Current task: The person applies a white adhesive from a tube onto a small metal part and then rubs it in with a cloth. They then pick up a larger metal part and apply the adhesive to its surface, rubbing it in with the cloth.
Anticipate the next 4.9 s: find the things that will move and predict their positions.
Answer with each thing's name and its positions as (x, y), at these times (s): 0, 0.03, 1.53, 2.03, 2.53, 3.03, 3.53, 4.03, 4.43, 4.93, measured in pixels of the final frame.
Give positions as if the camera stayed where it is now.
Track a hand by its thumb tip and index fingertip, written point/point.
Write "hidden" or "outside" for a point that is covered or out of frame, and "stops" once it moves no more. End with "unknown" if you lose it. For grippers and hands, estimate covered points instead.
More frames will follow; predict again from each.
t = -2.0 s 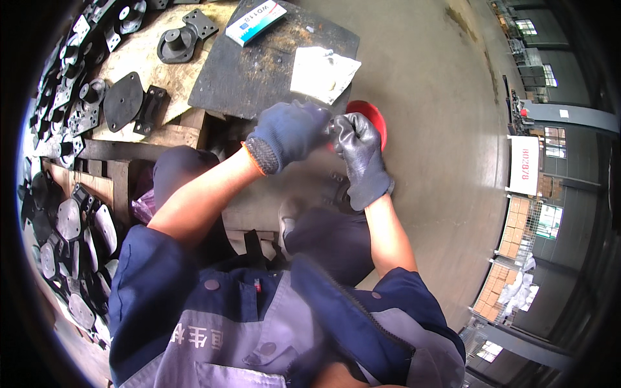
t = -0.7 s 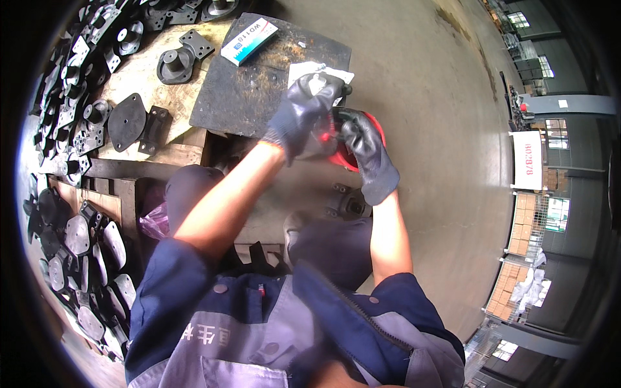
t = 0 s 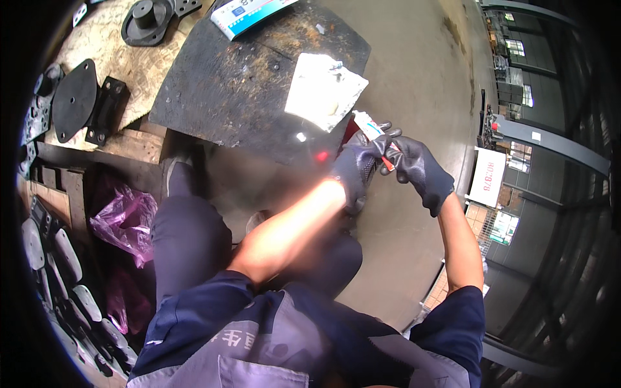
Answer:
white and red adhesive tube: (375, 136) (375, 135) (373, 127) (370, 124) (373, 125) (373, 126) (374, 129) (375, 126) stops
left hand: (393, 160)/(397, 133) (393, 159)/(397, 132) (390, 132)/(390, 121) (385, 122)/(390, 117) (384, 124)/(391, 116) (384, 124)/(391, 117) (376, 125)/(376, 118) (377, 119)/(380, 127) (377, 134)/(380, 126) (374, 132)/(377, 125)
right hand: (390, 149)/(382, 152) (391, 149)/(384, 152) (385, 131)/(382, 137) (381, 125)/(391, 143) (384, 130)/(380, 128) (383, 130)/(377, 129) (379, 127)/(386, 146) (383, 129)/(386, 130) (387, 130)/(383, 128) (381, 126)/(386, 132)

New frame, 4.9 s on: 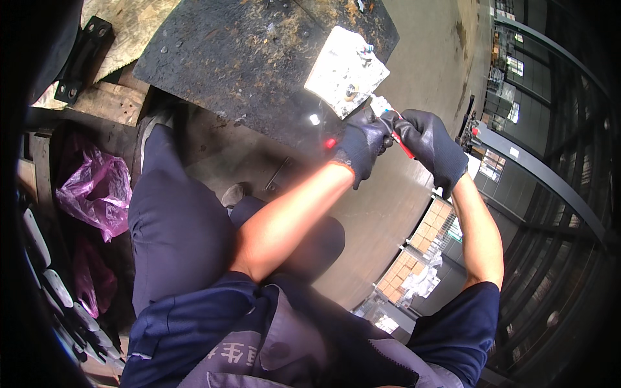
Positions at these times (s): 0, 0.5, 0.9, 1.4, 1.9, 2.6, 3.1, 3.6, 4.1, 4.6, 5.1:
white and red adhesive tube: (390, 120) (390, 120) (392, 125) (397, 143) (396, 138) (393, 136) (390, 131) (388, 123) (381, 131) (395, 154) (326, 82)
left hand: (390, 129)/(394, 123) (387, 128)/(392, 120) (386, 119)/(389, 121) (397, 125)/(396, 123) (395, 118)/(395, 122) (387, 114)/(385, 129) (381, 113)/(382, 125) (385, 123)/(387, 127) (375, 126)/(375, 125) (395, 131)/(390, 136) (350, 54)/(356, 56)
right hand: (399, 125)/(399, 131) (397, 122)/(401, 133) (402, 120)/(405, 125) (393, 120)/(390, 125) (389, 111)/(385, 124) (387, 111)/(379, 119) (378, 104)/(376, 111) (379, 105)/(377, 106) (373, 112)/(377, 115) (400, 177)/(387, 179) (343, 136)/(342, 122)

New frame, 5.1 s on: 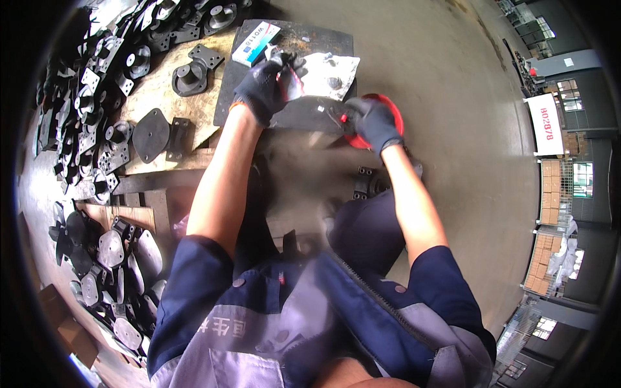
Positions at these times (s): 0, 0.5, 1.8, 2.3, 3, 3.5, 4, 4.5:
white and red adhesive tube: (290, 83) (291, 106) (324, 87) (325, 86) (331, 90) (331, 91) (338, 90) (356, 118)
small red tube cap: (343, 118) (345, 121) (343, 85) (339, 86) hidden hidden hidden hidden
left hand: (286, 66)/(294, 65) (304, 79)/(310, 79) (327, 93)/(326, 75) (309, 86)/(315, 81) (317, 84)/(317, 83) (320, 91)/(326, 80) (330, 101)/(332, 92) (353, 130)/(354, 118)
right hand: (351, 113)/(346, 105) (351, 118)/(347, 113) (348, 89)/(345, 77) (343, 89)/(342, 79) (346, 73)/(346, 78) (348, 79)/(346, 78) (350, 86)/(348, 86) (372, 109)/(368, 109)

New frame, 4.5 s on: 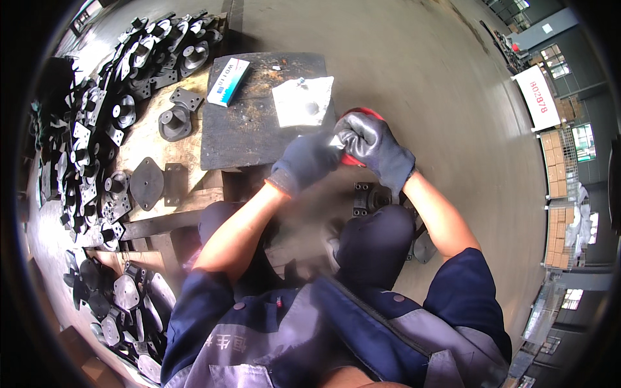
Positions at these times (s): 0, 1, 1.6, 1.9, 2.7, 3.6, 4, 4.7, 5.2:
small metal mixing spatula: hidden hidden (342, 100) (345, 94) (338, 109) (330, 112) (327, 114) (335, 109) (334, 116)
left hand: (335, 155)/(335, 143) (268, 130)/(260, 130) (282, 130)/(272, 124) (277, 129)/(274, 125) (283, 129)/(275, 124) (286, 127)/(280, 123) (288, 129)/(281, 122) (290, 127)/(284, 120) (291, 128)/(285, 117)
right hand: (350, 131)/(346, 131) (320, 150)/(327, 140) (350, 104)/(351, 104) (351, 97)/(354, 97) (341, 106)/(342, 108) (333, 108)/(335, 106) (328, 112)/(331, 111) (331, 112)/(334, 112) (330, 116)/(333, 116)

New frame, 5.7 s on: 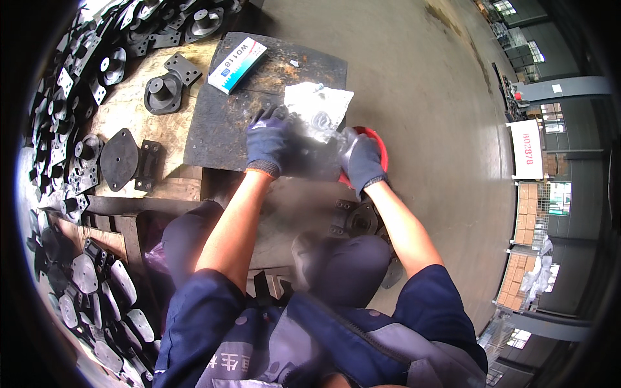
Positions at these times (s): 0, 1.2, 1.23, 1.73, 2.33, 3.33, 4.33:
small metal mixing spatula: (340, 137) (341, 126) (337, 128) (338, 124) (340, 118) (338, 130) (333, 131)
right hand: (342, 143)/(345, 140) (341, 133)/(342, 130) (341, 133)/(342, 130) (344, 115)/(342, 113) (345, 124)/(345, 122) (341, 131)/(347, 137) (334, 144)/(337, 138)

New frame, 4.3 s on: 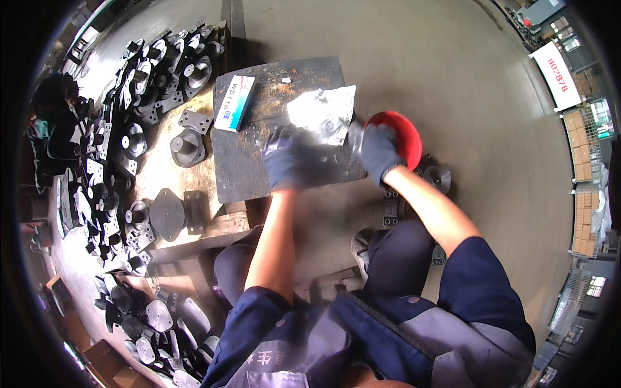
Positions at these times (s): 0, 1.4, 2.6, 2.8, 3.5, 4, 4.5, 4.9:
small metal mixing spatula: (350, 129) (354, 128) (351, 142) (357, 134) (349, 124) (351, 130) (359, 136) (358, 132)
right hand: (356, 142)/(358, 135) (355, 136)/(359, 137) (355, 139)/(361, 140) (354, 137)/(360, 138) (353, 131)/(360, 132) (358, 134)/(362, 133) (363, 138)/(370, 138) (364, 132)/(371, 132)

